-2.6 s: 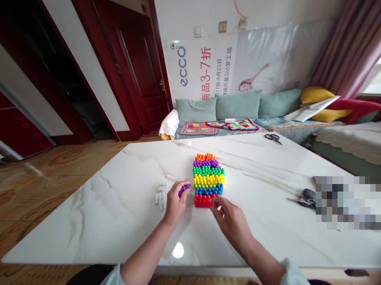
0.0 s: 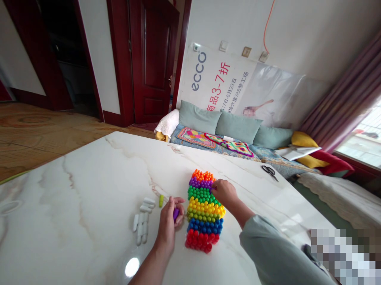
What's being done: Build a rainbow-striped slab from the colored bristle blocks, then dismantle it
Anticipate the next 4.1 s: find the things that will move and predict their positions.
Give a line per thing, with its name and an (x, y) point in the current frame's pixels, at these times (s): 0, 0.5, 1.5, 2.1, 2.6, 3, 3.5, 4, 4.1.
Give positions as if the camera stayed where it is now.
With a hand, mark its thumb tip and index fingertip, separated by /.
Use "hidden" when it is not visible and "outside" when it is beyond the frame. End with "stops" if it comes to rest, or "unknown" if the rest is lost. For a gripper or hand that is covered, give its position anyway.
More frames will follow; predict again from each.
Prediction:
purple bristle block: (176, 214) (175, 209) (222, 191) hidden hidden hidden hidden hidden hidden
lime green bristle block: (161, 201) (161, 201) (161, 201) (161, 201) (161, 201) (160, 197) (170, 207) (183, 209) (184, 211)
left hand: (175, 196)/(184, 202) (161, 194)/(175, 189) (165, 195)/(179, 191) (169, 195)/(183, 193) (179, 209)/(185, 210) (165, 211)/(171, 208) (174, 214)/(178, 209) (182, 219)/(190, 208) (181, 219)/(187, 204)
right hand: (216, 190)/(213, 192) (190, 205)/(184, 201) (225, 188)/(222, 187) (236, 204)/(233, 198) outside outside outside/(183, 281) outside outside

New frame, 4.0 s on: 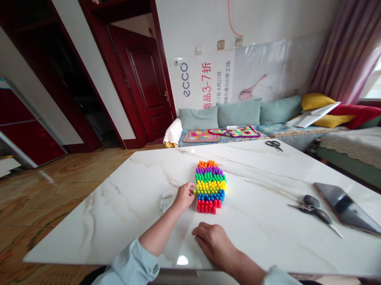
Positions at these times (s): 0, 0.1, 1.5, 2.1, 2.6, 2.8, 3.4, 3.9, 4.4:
white bristle block cluster: hidden hidden (194, 220) (225, 205) (220, 208) (218, 209) (218, 209) (218, 209) hidden
white bristle block cluster: (164, 204) (164, 204) (176, 238) (168, 221) (169, 221) (171, 223) (182, 214) (129, 188) (189, 214)
white bristle block cluster: hidden hidden hidden (172, 212) (173, 212) (174, 213) (193, 221) (261, 177) (216, 213)
left hand: (194, 197)/(197, 188) (192, 196)/(194, 186) (193, 213)/(199, 207) (166, 198)/(173, 198) (168, 199)/(175, 197) (170, 199)/(177, 197) (181, 204)/(191, 204) (136, 182)/(136, 183) (193, 217)/(194, 212)
right hand: (199, 237)/(192, 238) (200, 237)/(194, 238) (194, 220)/(194, 218) (232, 206)/(228, 203) (231, 210)/(224, 204) (226, 207)/(225, 202) (191, 226)/(184, 218) (255, 178)/(257, 176) (216, 213)/(214, 209)

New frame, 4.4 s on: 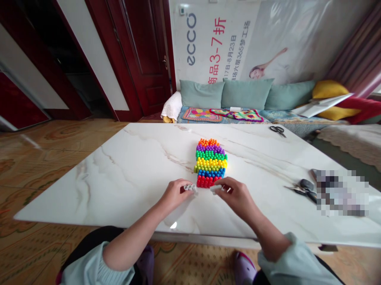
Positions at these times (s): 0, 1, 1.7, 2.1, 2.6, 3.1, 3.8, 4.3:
white bristle block cluster: hidden hidden (221, 184) (223, 192) (215, 188) (216, 189) (220, 186) (217, 188)
white bristle block cluster: (190, 188) (190, 182) (190, 187) (192, 188) (195, 186) (196, 186) (200, 184) (201, 186)
white bristle block cluster: (216, 188) (205, 189) (206, 190) (206, 190) (206, 188) (206, 188) (209, 189) (209, 190)
left hand: (193, 191)/(194, 186) (187, 187)/(193, 180) (188, 189)/(195, 184) (189, 190)/(196, 186) (199, 195)/(197, 176) (201, 194)/(195, 170) (202, 193)/(197, 167) (194, 195)/(191, 172)
right hand: (218, 188)/(216, 185) (212, 190)/(208, 187) (224, 184)/(225, 179) (230, 191)/(225, 190) (219, 195)/(223, 182) (217, 195)/(223, 177) (216, 194)/(220, 177) (232, 191)/(233, 182)

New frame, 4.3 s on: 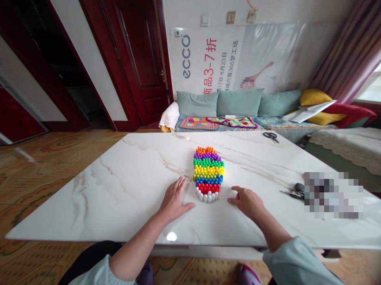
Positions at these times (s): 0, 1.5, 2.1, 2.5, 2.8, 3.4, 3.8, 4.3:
left hand: (192, 204)/(189, 180) (194, 179)/(189, 170) (179, 182)/(175, 175) (178, 179)/(174, 173) (185, 151)/(184, 149) (198, 144)/(201, 143) (199, 143)/(203, 143) (195, 142)/(202, 143)
right hand: (230, 198)/(231, 189) (226, 179)/(232, 173) (236, 185)/(234, 179) (235, 182)/(236, 177) unknown

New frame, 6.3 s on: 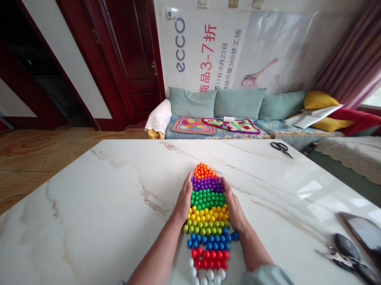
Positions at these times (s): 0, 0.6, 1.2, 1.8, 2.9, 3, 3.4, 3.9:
white bristle block cluster: (207, 279) (207, 279) (207, 284) outside stops
blue bristle block: (235, 236) (236, 238) (236, 238) (236, 238) (236, 238) (236, 238) (236, 229) (231, 225)
left hand: (189, 182)/(192, 173) (185, 180)/(188, 171) (189, 205)/(188, 187) (173, 229)/(166, 208) (174, 258)/(181, 229) (175, 260)/(181, 230) (176, 262)/(182, 231) (177, 263)/(183, 232)
right hand: (227, 190)/(223, 178) (245, 185)/(236, 173) (226, 213)/(228, 194) (257, 237)/(258, 216) (246, 262)/(239, 246) (243, 251)/(241, 234) (235, 230)/(232, 222) (237, 230)/(231, 219)

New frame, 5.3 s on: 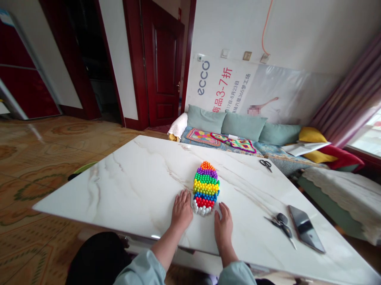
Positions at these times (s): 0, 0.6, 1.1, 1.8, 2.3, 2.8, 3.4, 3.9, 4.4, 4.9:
rainbow-striped block slab: (206, 188) (206, 188) (206, 189) (205, 188) (205, 188) (205, 188) (191, 189) (176, 183) (177, 189) (167, 175)
white bristle block cluster: (208, 211) (208, 211) (208, 211) (208, 211) (208, 211) (208, 211) (208, 211) (201, 213) (195, 215) hidden
white bristle block cluster: (195, 207) (195, 207) (195, 207) (195, 207) (195, 207) (195, 207) (195, 207) (195, 207) (187, 212) hidden
white bristle block cluster: (202, 211) (202, 211) (202, 211) (202, 211) (202, 211) (202, 211) (202, 211) (202, 211) (191, 214) hidden
left hand: (187, 206)/(190, 193) (188, 205)/(191, 193) (188, 205)/(191, 193) (187, 206)/(190, 195) (166, 202)/(168, 190) (166, 202)/(168, 190) (171, 209)/(167, 185) (171, 204)/(165, 182) (171, 206)/(168, 183) (168, 203)/(171, 186)
right hand: (218, 211)/(218, 204) (226, 182)/(222, 179) (223, 180)/(217, 181) (215, 210)/(220, 203) (234, 186)/(237, 184) (217, 180)/(220, 175) (191, 176)/(195, 171) (180, 179)/(184, 170) (187, 218)/(199, 196) (184, 183)/(183, 175)

